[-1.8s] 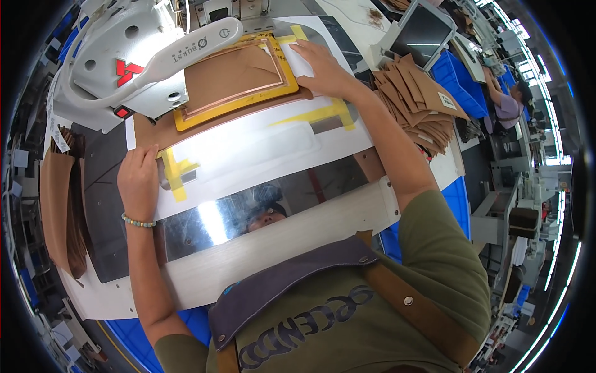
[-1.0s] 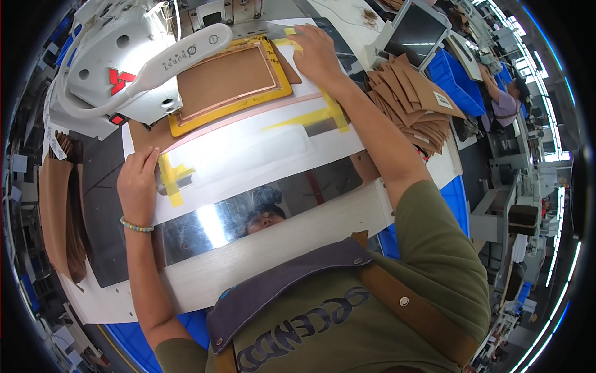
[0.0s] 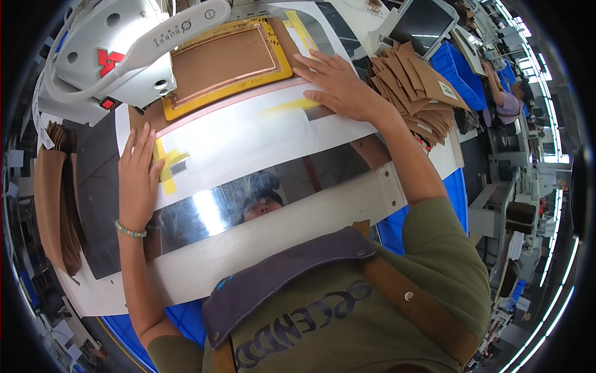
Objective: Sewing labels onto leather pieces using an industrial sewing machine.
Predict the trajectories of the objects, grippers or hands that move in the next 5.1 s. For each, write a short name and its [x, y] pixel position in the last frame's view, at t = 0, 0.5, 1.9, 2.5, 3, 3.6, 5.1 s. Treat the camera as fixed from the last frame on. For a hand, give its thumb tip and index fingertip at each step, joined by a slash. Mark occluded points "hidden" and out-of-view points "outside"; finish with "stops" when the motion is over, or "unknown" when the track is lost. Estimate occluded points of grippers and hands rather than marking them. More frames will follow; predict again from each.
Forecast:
large brown leather panel: [219, 71] [224, 67] [233, 64] stops
small brown leather piece with white label: [436, 82] [436, 82] [436, 82] [436, 82] [436, 82] [445, 75] [195, 77]
left hand: [156, 159]/[153, 130] [167, 152]/[165, 124] [166, 154]/[155, 128] [161, 155]/[153, 129] [156, 153]/[151, 126] [142, 163]/[137, 136] [163, 90]/[172, 71]
right hand: [307, 94]/[300, 67] [318, 97]/[315, 66] [316, 100]/[311, 71] [315, 103]/[308, 75] [441, 64]/[443, 54] [450, 77]/[452, 76] [208, 75]/[203, 75]

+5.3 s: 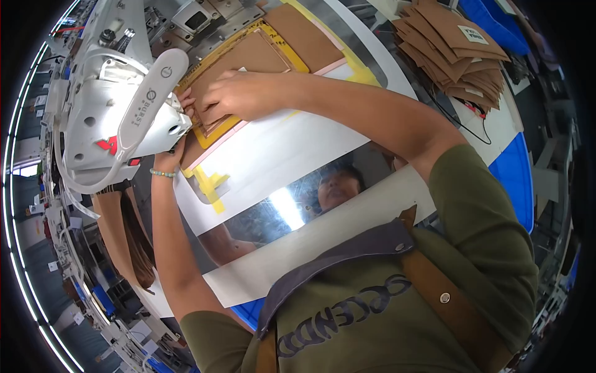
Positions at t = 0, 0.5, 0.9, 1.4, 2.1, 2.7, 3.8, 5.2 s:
small brown leather piece with white label: [233, 79] [236, 81] [237, 78] [235, 77] [232, 78] [247, 108] [264, 116] [267, 116]
left hand: [193, 114]/[190, 94] [208, 114]/[197, 102] [191, 111]/[196, 97] [188, 110]/[193, 96] [185, 118]/[187, 101] [173, 136]/[170, 127] [236, 148]/[237, 124] [262, 146]/[250, 117]
right hand: [229, 113]/[215, 122] [226, 116]/[209, 128] [228, 116]/[215, 125] [226, 116]/[213, 125] [222, 118]/[211, 129] [226, 110]/[212, 114] [311, 91]/[292, 79] [313, 87]/[288, 77]

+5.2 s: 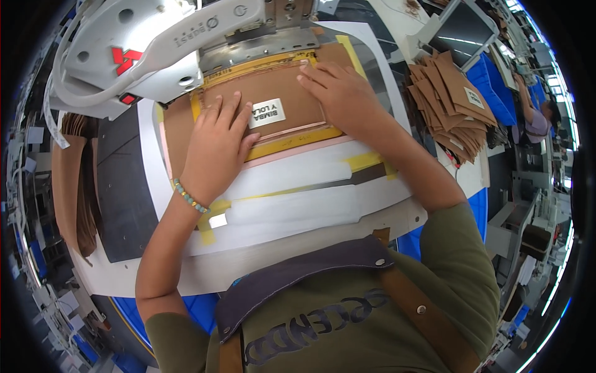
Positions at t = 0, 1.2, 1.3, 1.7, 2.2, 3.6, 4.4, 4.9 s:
small brown leather piece with white label: [265, 108] [249, 114] [244, 115] [224, 124] [193, 134] [167, 142] [167, 126] [169, 110]
left hand: [253, 135]/[251, 103] [263, 135]/[257, 103] [264, 135]/[259, 104] [255, 135]/[247, 103] [230, 132]/[222, 105] [206, 176]/[213, 144] [202, 158]/[211, 130] [199, 132]/[204, 106]
right hand: [319, 96]/[301, 79] [303, 97]/[286, 84] [298, 98]/[282, 86] [277, 105]/[266, 93] [246, 113]/[235, 101] [243, 143]/[218, 135] [278, 90]/[262, 79] [278, 89]/[264, 81]

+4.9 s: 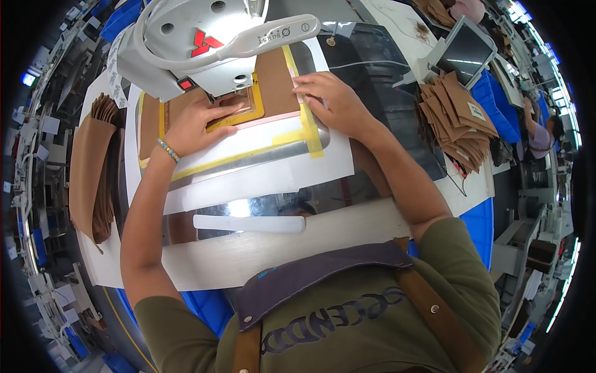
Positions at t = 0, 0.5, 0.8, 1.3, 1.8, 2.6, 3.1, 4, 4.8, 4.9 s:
large brown leather panel: [219, 104] [219, 104] [219, 104] [219, 104] [219, 104] [290, 86] [198, 129] [161, 279] [176, 306] [179, 306]
small brown leather piece with white label: [210, 106] [210, 103] [211, 102] [211, 102] [211, 102] [211, 102] [193, 127] [167, 300] hidden hidden
narrow white strip: [250, 224] [250, 224] [250, 224] [247, 221] [301, 157] [313, 123] [313, 123] hidden hidden hidden
wide white strip: [233, 188] [233, 188] [233, 188] [233, 188] [233, 188] [311, 163] [342, 203] [277, 150] [275, 148] [281, 146]
left hand: [233, 133]/[238, 110] [222, 123]/[223, 105] [162, 129]/[162, 114] [147, 132]/[141, 116] [194, 112]/[186, 98] [203, 97]/[196, 101] [123, 169]/[127, 178] [161, 334]/[156, 330] [191, 317]/[184, 323] [183, 314]/[189, 313]
right hand: [310, 99]/[298, 92] [302, 105]/[290, 99] [280, 224]/[261, 220] [288, 228]/[272, 224] [319, 140]/[309, 133] [317, 193]/[306, 154] [347, 209]/[333, 202] [308, 136]/[292, 118] [304, 137]/[286, 128] [302, 140]/[285, 129]

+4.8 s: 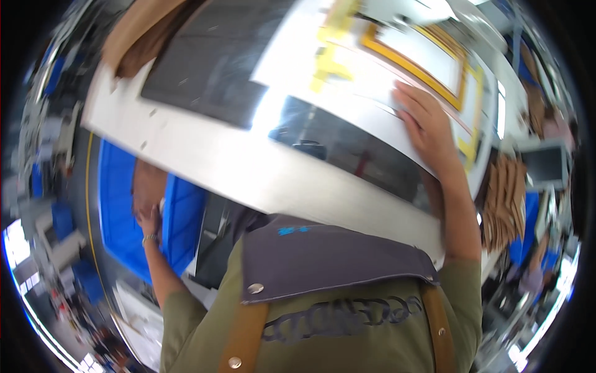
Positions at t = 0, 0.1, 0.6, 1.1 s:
wide white strip: [396, 98] [398, 101] [409, 111] [417, 108]
left hand: [156, 205]/[146, 207] [151, 198]/[156, 200] [244, 76]/[251, 45] [360, 99]/[358, 59]
right hand: [403, 112]/[396, 92] [400, 112]/[395, 93] [394, 120]/[396, 94] [445, 146]/[469, 125]

